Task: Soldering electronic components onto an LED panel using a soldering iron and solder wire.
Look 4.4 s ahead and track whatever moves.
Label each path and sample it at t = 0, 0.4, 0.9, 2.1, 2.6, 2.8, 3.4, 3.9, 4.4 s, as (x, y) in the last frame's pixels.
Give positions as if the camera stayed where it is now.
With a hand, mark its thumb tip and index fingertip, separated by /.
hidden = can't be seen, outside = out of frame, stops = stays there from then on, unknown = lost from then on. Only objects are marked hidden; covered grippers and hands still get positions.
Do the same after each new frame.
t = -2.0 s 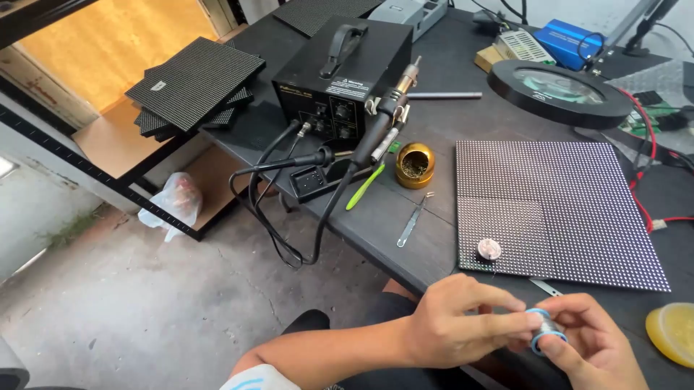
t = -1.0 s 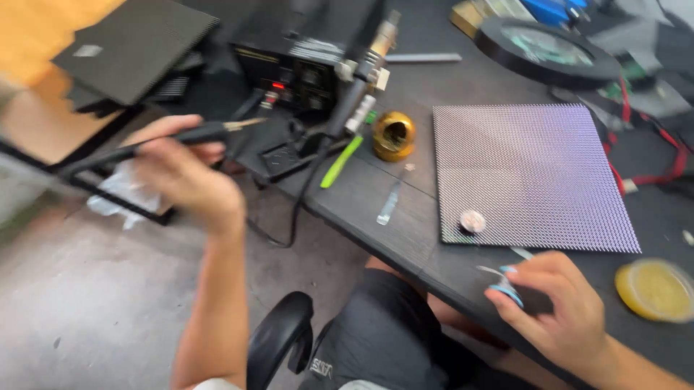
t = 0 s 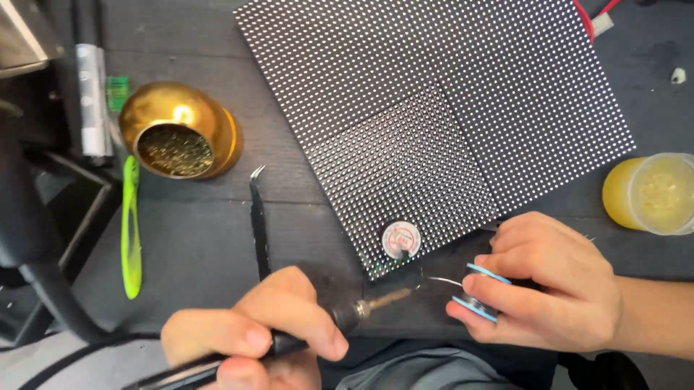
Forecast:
black soldering iron: (284, 343) (311, 289) (313, 274) (312, 263) (308, 264) (305, 263) (302, 259) (298, 265) (287, 269)
blue solder wire spool: (481, 292) (478, 287) (476, 283) (479, 283) (470, 288) (467, 278) stops
left hand: (227, 371)/(253, 347) (261, 307)/(267, 314) (256, 295)/(273, 298) (268, 292)/(271, 291) (259, 291)/(268, 289) (255, 292)/(268, 287) (255, 292)/(268, 287) (254, 305)/(261, 297) (254, 308)/(255, 298)
right hand: (453, 310)/(471, 282) (452, 302)/(469, 274) (449, 295)/(463, 268) (466, 304)/(468, 274) (472, 294)/(451, 269) (442, 313)/(440, 256) (445, 332)/(446, 262) (444, 322)/(427, 250) (459, 316)/(442, 240)

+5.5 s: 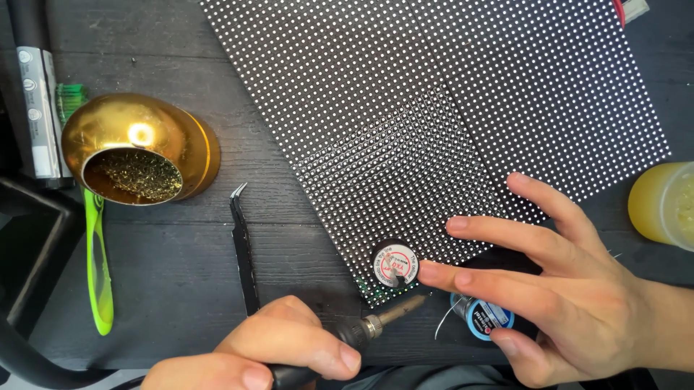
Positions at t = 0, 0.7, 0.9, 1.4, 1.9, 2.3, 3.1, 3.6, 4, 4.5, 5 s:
black soldering iron: (292, 374) (303, 360) (303, 361) (302, 363) (302, 362) (301, 363) (304, 360) stops
left hand: outside/(253, 385) outside/(261, 370) outside/(264, 370) outside/(263, 376) outside/(260, 374) outside/(263, 374) outside/(266, 371) outside/(262, 369) outside/(259, 371) outside/(266, 367) outside/(267, 362)
right hand: (499, 331)/(459, 282) (505, 324)/(461, 278) (503, 325)/(462, 282) (506, 325)/(466, 283) (510, 322)/(470, 286) (512, 324)/(470, 286) (508, 321)/(470, 287) (505, 311)/(471, 288) stops

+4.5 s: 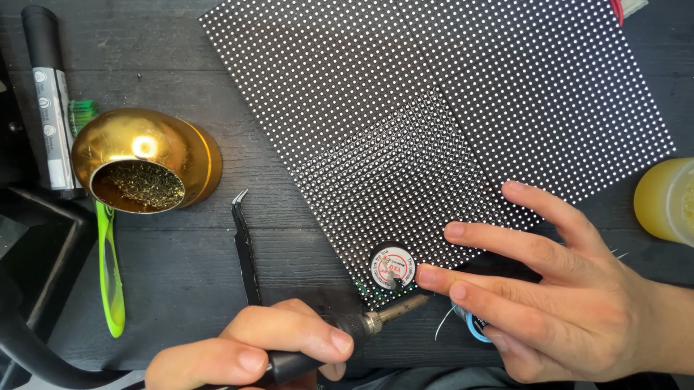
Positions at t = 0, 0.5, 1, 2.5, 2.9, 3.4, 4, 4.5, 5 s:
black soldering iron: (290, 364) (291, 365) (287, 365) (278, 381) outside outside outside outside (275, 388)
left hand: outside/(252, 374) outside/(254, 369) outside/(247, 373) outside outside outside outside outside outside
right hand: (495, 321)/(462, 293) (498, 321)/(463, 291) (497, 319)/(461, 289) (497, 359)/(472, 282) (483, 379)/(429, 282) (489, 385)/(429, 295) (484, 386)/(432, 298) (487, 389)/(427, 299) (498, 387)/(450, 305)

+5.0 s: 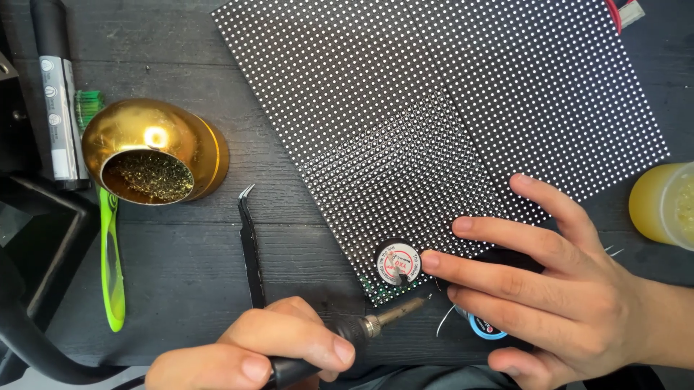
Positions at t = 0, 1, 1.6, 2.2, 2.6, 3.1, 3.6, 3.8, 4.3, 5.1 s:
black soldering iron: (291, 368) (291, 371) (290, 370) (293, 360) (295, 355) (301, 348) (302, 346) (301, 347) (296, 348) (295, 350)
left hand: outside/(249, 378) outside/(249, 379) outside/(249, 379) outside/(252, 368) outside/(260, 358) (254, 375)/(265, 345) (276, 374)/(266, 346) (265, 370)/(265, 346) (242, 375)/(258, 350) (238, 375)/(255, 350)
right hand: (506, 371)/(456, 296) (496, 359)/(438, 288) (505, 358)/(456, 293) (503, 353)/(439, 278) (499, 348)/(441, 280) stops

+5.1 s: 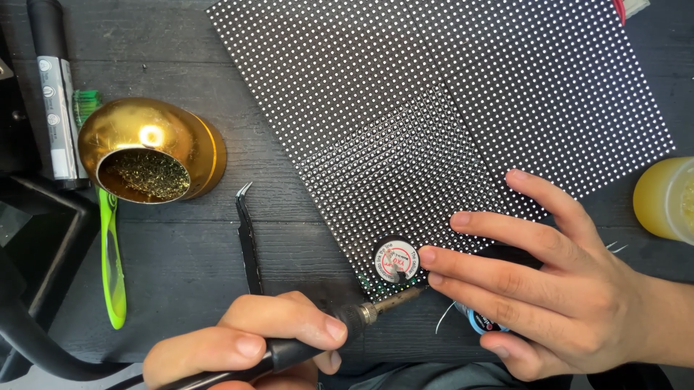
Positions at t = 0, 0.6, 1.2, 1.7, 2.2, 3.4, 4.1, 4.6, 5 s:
left hand: (228, 378)/(246, 352) (288, 375)/(244, 356) (227, 380)/(248, 350) (232, 378)/(253, 352) (228, 382)/(250, 352) (226, 382)/(250, 350) (229, 379)/(249, 349) (224, 379)/(247, 351) (223, 385)/(248, 350)

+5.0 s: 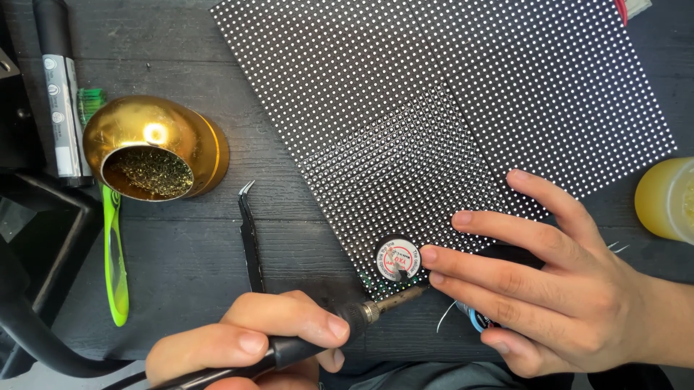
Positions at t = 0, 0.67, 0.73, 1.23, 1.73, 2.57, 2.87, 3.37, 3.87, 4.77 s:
black soldering iron: (290, 350) (290, 349) (291, 349) (293, 348) (291, 350) (289, 351) (288, 352) (284, 362) (274, 389) hidden
blue solder wire spool: (480, 314) (480, 314) (480, 314) (480, 314) (480, 314) (480, 314) (480, 314) (480, 314) (480, 314) outside
left hand: (225, 380)/(250, 346) (227, 379)/(248, 349) (228, 378)/(249, 348) (227, 375)/(253, 348) (228, 379)/(250, 347) (233, 377)/(251, 351) (226, 379)/(246, 349) (231, 388)/(243, 362) (302, 383)/outside unknown
right hand: (498, 338)/(438, 275) (496, 337)/(438, 274) (496, 337)/(438, 274) (497, 338)/(438, 275) (498, 338)/(438, 275) (499, 340)/(438, 274) (498, 338)/(438, 275) (500, 339)/(440, 276) (529, 371)/(459, 298) outside

